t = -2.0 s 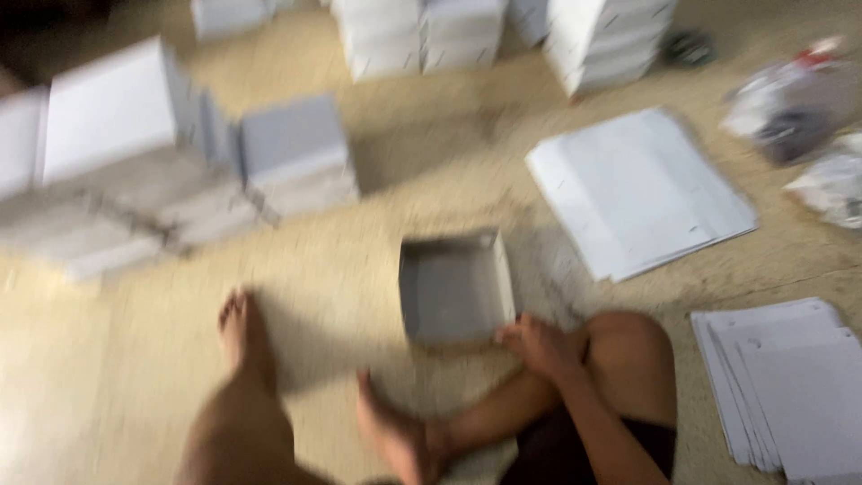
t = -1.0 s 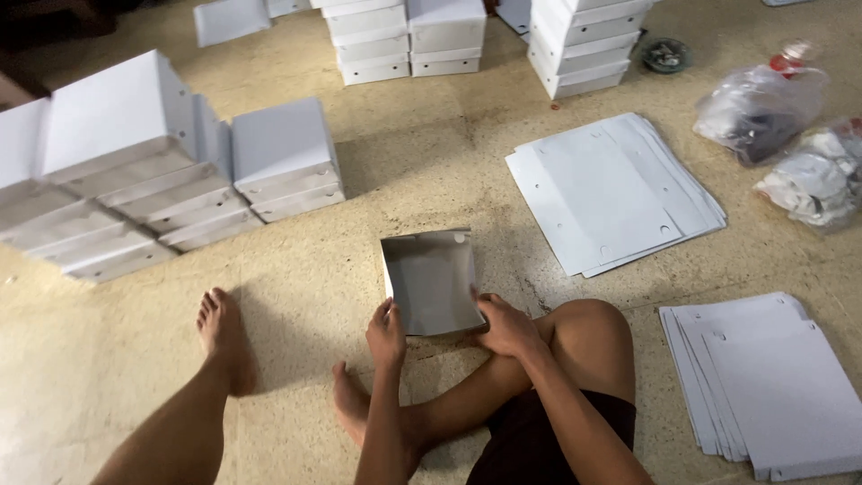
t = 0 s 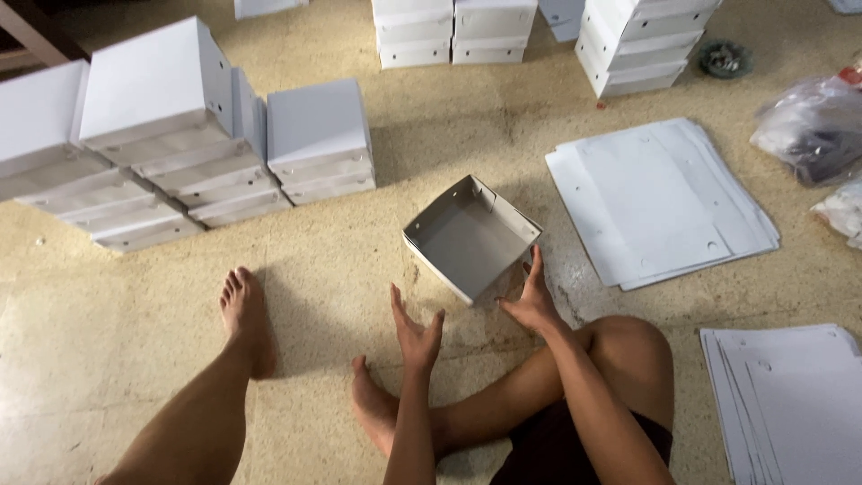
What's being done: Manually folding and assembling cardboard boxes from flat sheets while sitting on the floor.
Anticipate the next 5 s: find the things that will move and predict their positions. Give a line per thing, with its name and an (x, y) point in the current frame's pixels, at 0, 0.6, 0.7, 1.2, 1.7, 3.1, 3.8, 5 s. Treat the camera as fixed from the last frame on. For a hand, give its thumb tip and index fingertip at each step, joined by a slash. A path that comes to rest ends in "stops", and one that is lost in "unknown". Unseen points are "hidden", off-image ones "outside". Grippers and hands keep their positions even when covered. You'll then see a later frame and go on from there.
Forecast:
deep cardboard box base: (471, 238) (445, 233) (445, 233) (444, 267) (429, 277) (341, 287) stops
foldable cardboard box lid: (804, 408) (804, 408) (804, 408) (804, 408) (804, 408) outside outside (481, 280)
left hand: (441, 310)/(393, 287) (443, 305)/(431, 320) (431, 306)/(414, 305) (425, 305)/(397, 293) (423, 306)/(385, 290) (765, 459)/(807, 444) (484, 303)/(479, 278) (429, 338)/(437, 326)
right hand: (499, 300)/(538, 246) (501, 301)/(533, 253) (498, 299)/(539, 249) (485, 306)/(525, 249) (484, 324)/(489, 278) (809, 447)/(819, 426) outside (547, 283)/(552, 272)

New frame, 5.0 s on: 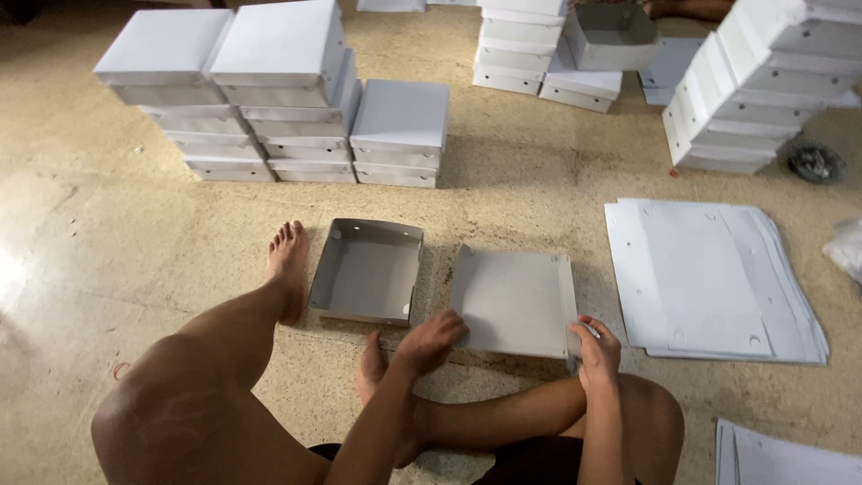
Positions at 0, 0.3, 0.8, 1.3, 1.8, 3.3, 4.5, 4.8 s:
foldable cardboard box lid: (513, 303) (540, 286) (508, 279) (494, 263) (495, 267) (485, 276) (529, 270) (548, 271)
left hand: (450, 338)/(460, 330) (473, 319)/(479, 313) (462, 310)/(466, 305) (459, 311)/(460, 307) (457, 328)/(471, 309) (512, 318)/(521, 318) (502, 318)/(487, 280) (519, 339)/(523, 331)
right hand: (574, 326)/(582, 317) (597, 319)/(598, 306) (566, 319)/(568, 310) (554, 318)/(570, 304) (555, 320)/(557, 314) (552, 324)/(570, 301) (576, 313)/(602, 301) (559, 309)/(602, 297)

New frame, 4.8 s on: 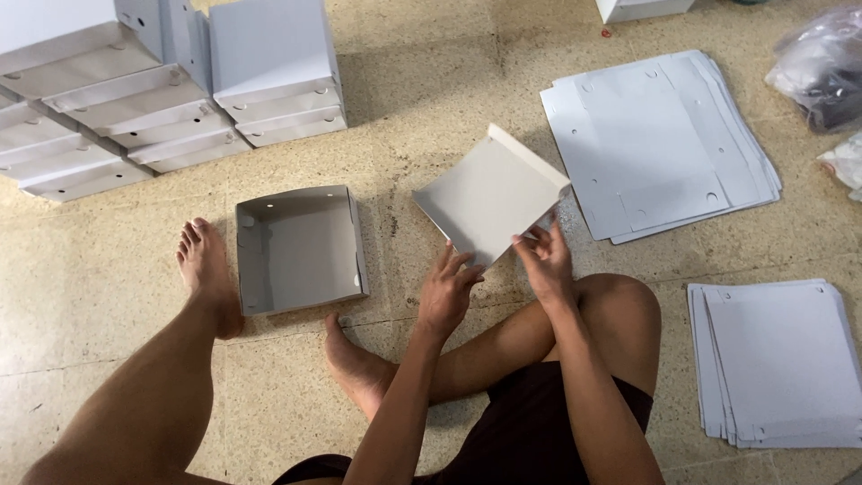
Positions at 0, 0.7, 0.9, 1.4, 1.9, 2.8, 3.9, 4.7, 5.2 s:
foldable cardboard box lid: (492, 198) (468, 202) (464, 204) (466, 205) (458, 201) (471, 227) (436, 263) (435, 257) (494, 240)
left hand: (480, 278)/(482, 268) (497, 268)/(494, 249) (497, 270)/(489, 250) (489, 271)/(495, 263) (486, 270)/(493, 262) (480, 297)/(493, 284) (503, 253)/(510, 250) (505, 254)/(511, 247) (513, 305)/(524, 307)
right hand: (515, 235)/(557, 205) (507, 264)/(508, 260) (504, 265)/(503, 261) (501, 269)/(502, 268) (493, 271)/(500, 269) (517, 252)/(528, 245) (519, 255)/(520, 253) (512, 257)/(517, 252) (554, 237)/(563, 219)

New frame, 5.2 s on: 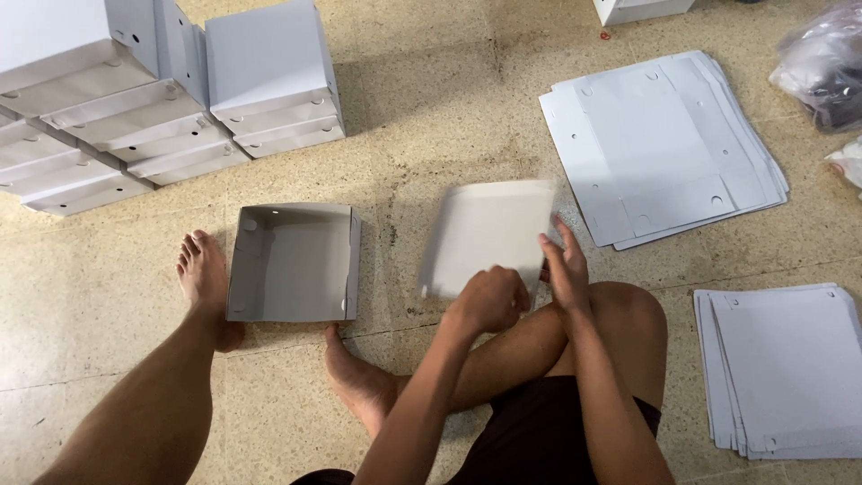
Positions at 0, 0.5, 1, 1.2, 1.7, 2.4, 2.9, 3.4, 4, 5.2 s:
foldable cardboard box lid: (489, 242) (448, 254) (443, 248) (439, 233) (438, 222) (434, 223) (433, 229) (431, 227) (429, 226) (463, 281)
left hand: (509, 307)/(520, 309) (504, 282)/(495, 233) (493, 278)/(514, 256) (471, 279)/(506, 255) (483, 275)/(483, 260) (476, 270)/(481, 268) (482, 274)/(483, 270) (476, 274)/(480, 269) (479, 269)/(482, 265) (492, 329)/(496, 319)
right hand: (548, 238)/(557, 220) (522, 246)/(525, 230) (525, 251)/(521, 242) (516, 254)/(510, 250) (494, 267)/(493, 267) (491, 269)/(491, 264) (496, 270)/(492, 273) (489, 266)/(487, 273) (492, 265)/(491, 262) (524, 248)/(530, 235)

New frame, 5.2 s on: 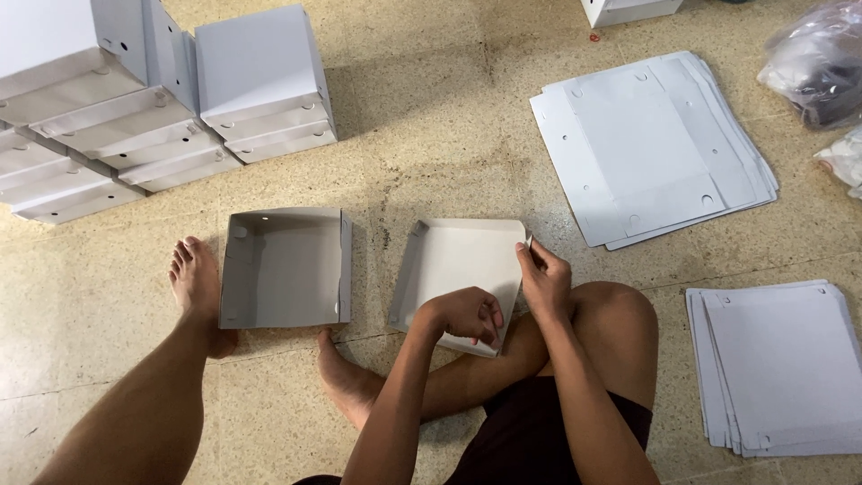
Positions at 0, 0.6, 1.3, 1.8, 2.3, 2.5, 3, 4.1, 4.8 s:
foldable cardboard box lid: (459, 283) (441, 303) (444, 304) (437, 306) (443, 306) (443, 306) (436, 306) (422, 239) (427, 243)
left hand: (488, 331)/(493, 320) (490, 254)/(490, 248) (497, 262)/(500, 258) (491, 258)/(492, 258) (496, 258)/(496, 258) (494, 259)/(494, 257) (489, 256)/(487, 247) (462, 292)/(456, 268) (480, 294)/(466, 271)
right hand: (520, 249)/(526, 236) (505, 261)/(508, 254) (509, 258)/(512, 256) (499, 262)/(505, 259) (505, 259)/(504, 257) (504, 259)/(502, 257) (497, 270)/(492, 251) (488, 299)/(479, 294) (508, 263)/(520, 243)

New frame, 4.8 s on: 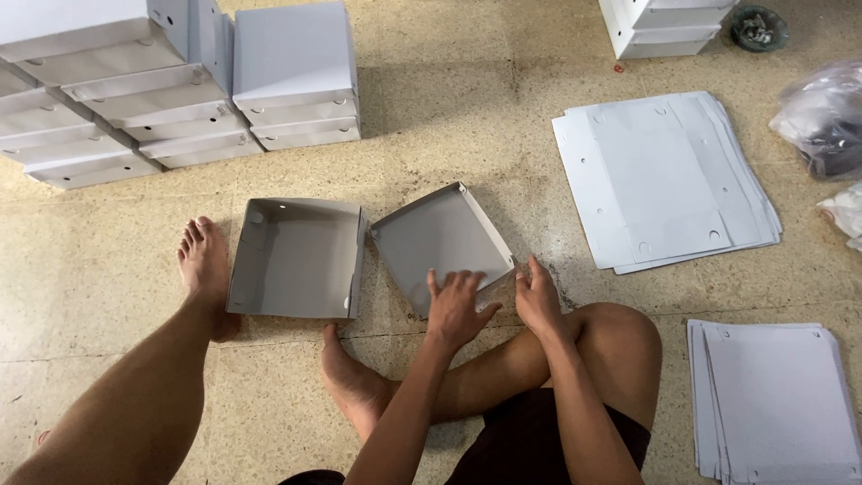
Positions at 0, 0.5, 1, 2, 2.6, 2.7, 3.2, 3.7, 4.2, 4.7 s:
deep cardboard box base: (298, 259) (298, 259) (298, 259) (298, 259) (298, 259) (298, 259) (298, 259) (322, 239) (416, 225) (452, 229)
foldable cardboard box lid: (442, 248) (435, 250) (430, 255) (465, 236) (464, 235) (465, 236) (470, 228) (476, 225) (533, 183) (484, 173)
left hand: (491, 303)/(478, 279) (492, 296)/(489, 289) (483, 298)/(487, 286) (461, 313)/(464, 303) (426, 284)/(411, 270) (425, 283)/(414, 274) (409, 272)/(408, 265) (285, 283)/(264, 263) (397, 268)/(354, 244) (424, 272)/(391, 243)
right hand: (521, 276)/(532, 258) (499, 283)/(496, 278) (498, 296)/(495, 280) (522, 286)/(543, 254) (506, 284)/(517, 269) (504, 280)/(516, 270) (527, 259)/(530, 260) (540, 251)/(528, 256) (582, 229)/(583, 222) (532, 199)/(528, 174)

